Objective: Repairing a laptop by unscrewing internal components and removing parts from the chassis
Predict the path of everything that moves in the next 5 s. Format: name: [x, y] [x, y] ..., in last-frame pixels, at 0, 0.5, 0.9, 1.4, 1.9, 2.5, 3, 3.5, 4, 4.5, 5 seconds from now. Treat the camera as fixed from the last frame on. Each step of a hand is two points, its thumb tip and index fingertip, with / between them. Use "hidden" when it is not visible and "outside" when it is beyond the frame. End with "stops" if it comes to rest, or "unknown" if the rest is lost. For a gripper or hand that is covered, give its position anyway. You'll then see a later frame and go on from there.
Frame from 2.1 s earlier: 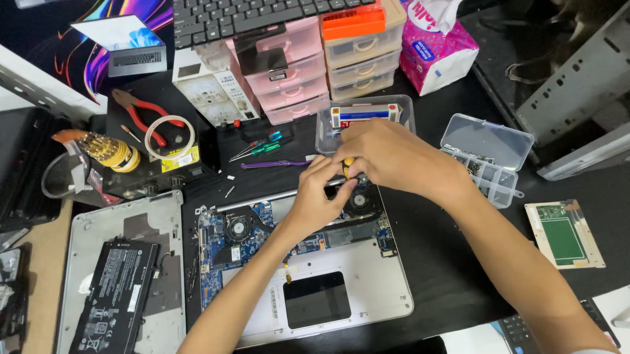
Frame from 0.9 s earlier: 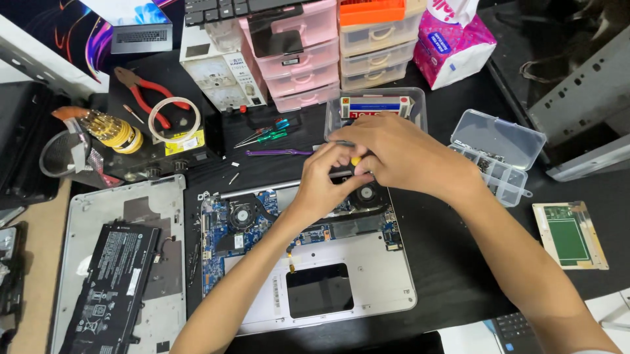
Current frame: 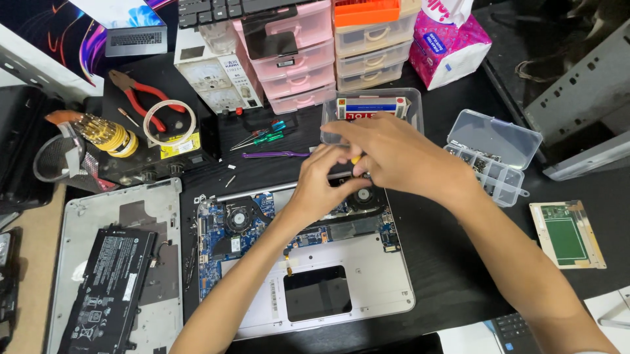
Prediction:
yellow and black screwdriver: [355, 162] [355, 164] [353, 158] [352, 159] [345, 157] [352, 159] [351, 160] [348, 159] [314, 133] [315, 287] [362, 319]
left hand: [368, 181]/[353, 162] [372, 180]/[353, 168] [365, 175]/[350, 175] [363, 173]/[357, 164] [356, 169]/[351, 169] [358, 175]/[352, 173] [358, 171]/[345, 177] [352, 172]/[353, 180] [336, 153]/[326, 151] [344, 289]/[337, 278] [381, 301]/[376, 299]
right hand: [354, 176]/[329, 133] [357, 170]/[329, 129] [344, 174]/[330, 129] [350, 175]/[325, 124] [364, 165]/[322, 121] [363, 168]/[324, 116] [345, 178]/[337, 121] [334, 181]/[326, 118] [439, 155]/[429, 112] [496, 236]/[494, 223] [473, 237]/[474, 226]

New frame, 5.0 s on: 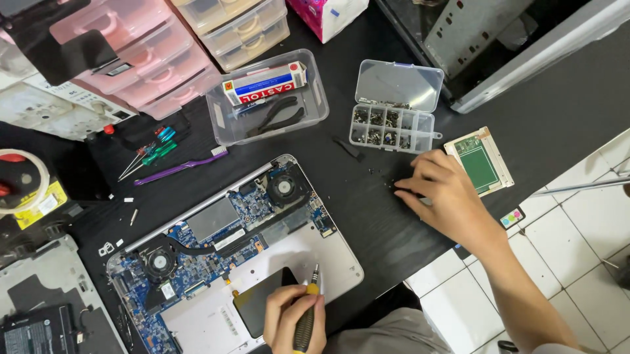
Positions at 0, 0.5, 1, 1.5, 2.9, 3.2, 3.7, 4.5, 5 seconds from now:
yellow and black screwdriver: [306, 320] [302, 319] outside outside [212, 207] [260, 183] [262, 190] [266, 194] [288, 184]
tiny screw: hidden [386, 186] [366, 306] [359, 329] hidden hidden hidden hidden hidden
left hand: [321, 294]/[316, 294] [319, 293]/[314, 295] outside/[301, 353] outside [252, 210]/[254, 199] [288, 188]/[282, 183] [287, 189]/[284, 187] [289, 192]/[285, 193] [298, 194]/[296, 197]
right hand: [396, 195]/[394, 184] [386, 190]/[388, 190] [375, 293]/[374, 299] [362, 326]/[357, 326] [340, 245]/[336, 235] [340, 244]/[338, 237] [343, 243]/[338, 236] [341, 244]/[337, 237] [339, 214]/[330, 200]

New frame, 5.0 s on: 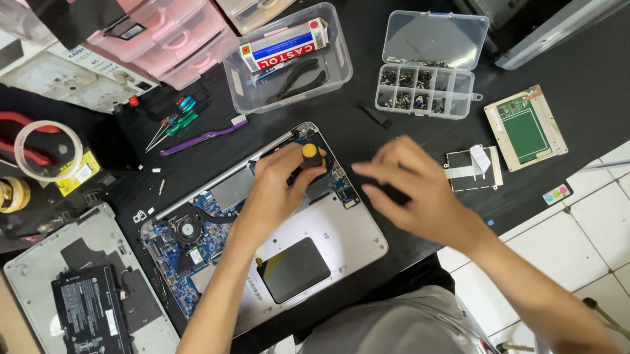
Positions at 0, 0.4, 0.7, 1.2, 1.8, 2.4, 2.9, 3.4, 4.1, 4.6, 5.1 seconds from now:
yellow and black screwdriver: [310, 155] [306, 159] [306, 159] [296, 170] [307, 154] [314, 156] [306, 163] [300, 168] [302, 161] [301, 167] [306, 165]
left hand: [320, 166]/[318, 169] [307, 168]/[303, 179] [326, 177]/[313, 165] [319, 165]/[317, 158] [326, 160]/[300, 163] [315, 167]/[317, 158] [319, 167]/[319, 157] [319, 167]/[320, 162] [318, 166]/[320, 153] [305, 169]/[317, 165] [319, 166]/[315, 166]
right hand: [363, 186]/[354, 171] [305, 166]/[288, 153] [301, 162]/[298, 153] [295, 168]/[289, 160] [297, 163]/[307, 148] [307, 169]/[301, 154] [312, 156]/[283, 160] [312, 160]/[281, 162] [316, 139]/[295, 150] [309, 151]/[289, 150] [323, 154]/[283, 151]

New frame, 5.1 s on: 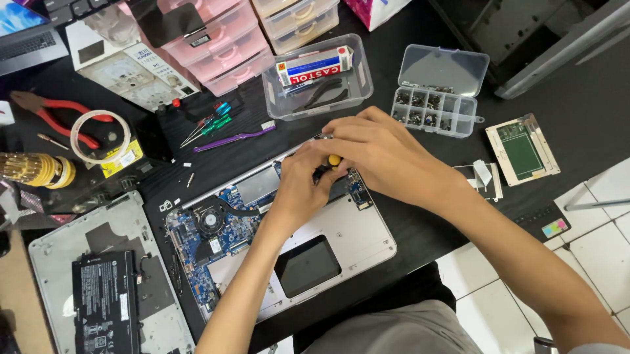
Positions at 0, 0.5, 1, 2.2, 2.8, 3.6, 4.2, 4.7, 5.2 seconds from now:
right hand: [349, 152]/[316, 145] [349, 158]/[316, 147] [342, 153]/[319, 147] [332, 172]/[334, 162] [332, 163]/[327, 153] [328, 171]/[323, 160] [333, 169]/[328, 163] [329, 167]/[316, 143] [338, 162]/[317, 133]

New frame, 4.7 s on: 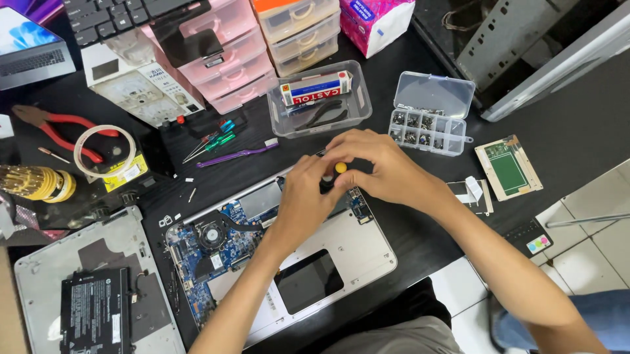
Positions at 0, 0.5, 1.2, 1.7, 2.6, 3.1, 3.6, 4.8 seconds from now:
yellow and black screwdriver: [339, 170] [340, 171] [341, 172] [345, 172] [342, 175] [341, 177] [289, 173] [249, 326]
left hand: [350, 180]/[337, 176] [352, 178]/[339, 184] [356, 182]/[341, 178] [357, 181]/[344, 182] [348, 184]/[343, 182] [348, 187]/[344, 182] [321, 182]/[315, 174] [262, 305]/[259, 302]
right hand: [332, 182]/[320, 159] [340, 178]/[321, 150] [341, 175]/[321, 155] [343, 177]/[329, 156] [340, 181]/[329, 161] [339, 185]/[324, 149] [349, 193]/[343, 150] [440, 178]/[433, 169]

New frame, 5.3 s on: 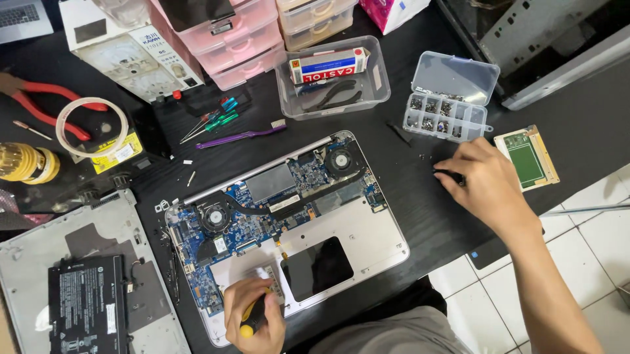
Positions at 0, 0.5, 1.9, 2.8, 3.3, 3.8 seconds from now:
yellow and black screwdriver: [254, 315] [256, 312] [251, 308] [398, 332] [383, 327] [362, 340]
tiny screw: [434, 169] [438, 162] hidden [415, 256] [390, 266] [355, 283]
left hand: [267, 293]/[265, 289] [269, 292]/[266, 287] [280, 285]/[278, 285] [381, 262]/[413, 254] [376, 280]/[385, 271] [347, 296]/[347, 283]
right hand: [441, 176]/[436, 167] [443, 166]/[438, 158] [432, 205]/[436, 207] [417, 258]/[412, 262] [388, 269]/[384, 272] [355, 284]/[350, 281]

